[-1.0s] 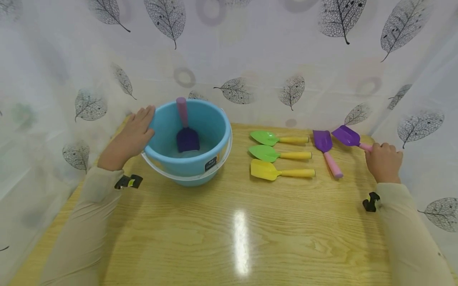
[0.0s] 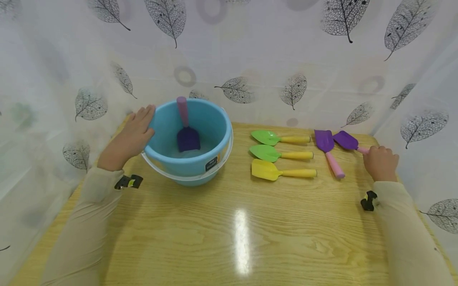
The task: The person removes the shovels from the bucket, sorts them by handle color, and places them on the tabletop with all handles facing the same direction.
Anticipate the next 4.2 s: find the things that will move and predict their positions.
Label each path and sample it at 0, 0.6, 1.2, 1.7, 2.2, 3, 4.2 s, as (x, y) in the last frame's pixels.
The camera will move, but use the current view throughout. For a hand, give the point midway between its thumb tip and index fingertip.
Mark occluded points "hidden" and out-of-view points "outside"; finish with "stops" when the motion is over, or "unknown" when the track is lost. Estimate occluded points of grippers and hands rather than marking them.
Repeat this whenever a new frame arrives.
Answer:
right hand: (371, 155) (365, 159) (360, 159) (358, 159) (355, 160) (354, 160) (351, 147)

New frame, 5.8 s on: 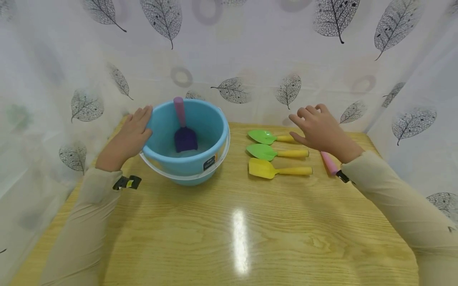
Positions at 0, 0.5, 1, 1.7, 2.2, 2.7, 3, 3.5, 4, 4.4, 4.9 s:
purple shovel with pink handle: (182, 126) (182, 126) (182, 126) (182, 126) (182, 126) (185, 127) (189, 126) (191, 127) (190, 126) (192, 124) (197, 123)
right hand: (292, 125) (266, 118) (229, 116) (192, 113) (182, 114) (185, 115) (189, 115) (191, 117) (189, 120) (193, 115) (201, 110)

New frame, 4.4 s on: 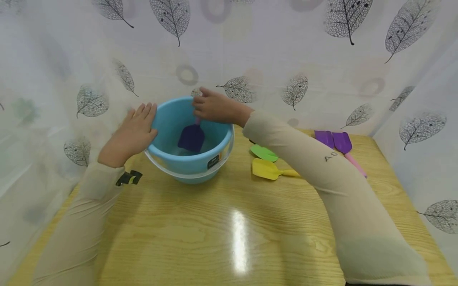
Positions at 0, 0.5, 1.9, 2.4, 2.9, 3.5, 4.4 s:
purple shovel with pink handle: (198, 123) (203, 122) (206, 116) (215, 108) (231, 102) (256, 98) (293, 100)
right hand: (199, 114) (207, 109) (221, 106) (230, 104) (247, 99) (271, 98) (309, 103)

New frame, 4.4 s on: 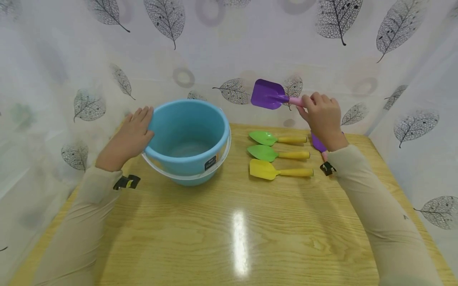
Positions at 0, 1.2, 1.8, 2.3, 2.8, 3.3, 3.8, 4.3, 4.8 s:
purple shovel with pink handle: (288, 100) (322, 117) (342, 124) (356, 129) (364, 133) (368, 138) (373, 143) (372, 145) (372, 147)
right hand: (303, 103) (337, 122) (355, 129) (369, 134) (378, 138) (383, 145) (387, 152) (387, 156) (386, 157)

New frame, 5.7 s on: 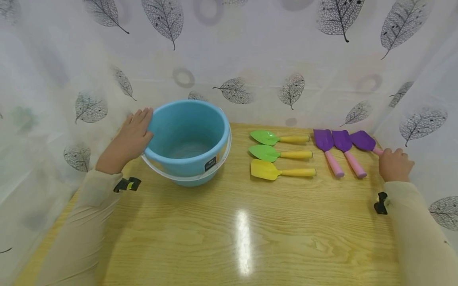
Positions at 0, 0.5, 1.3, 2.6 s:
right hand: (389, 159) (388, 160) (379, 162) (374, 161)

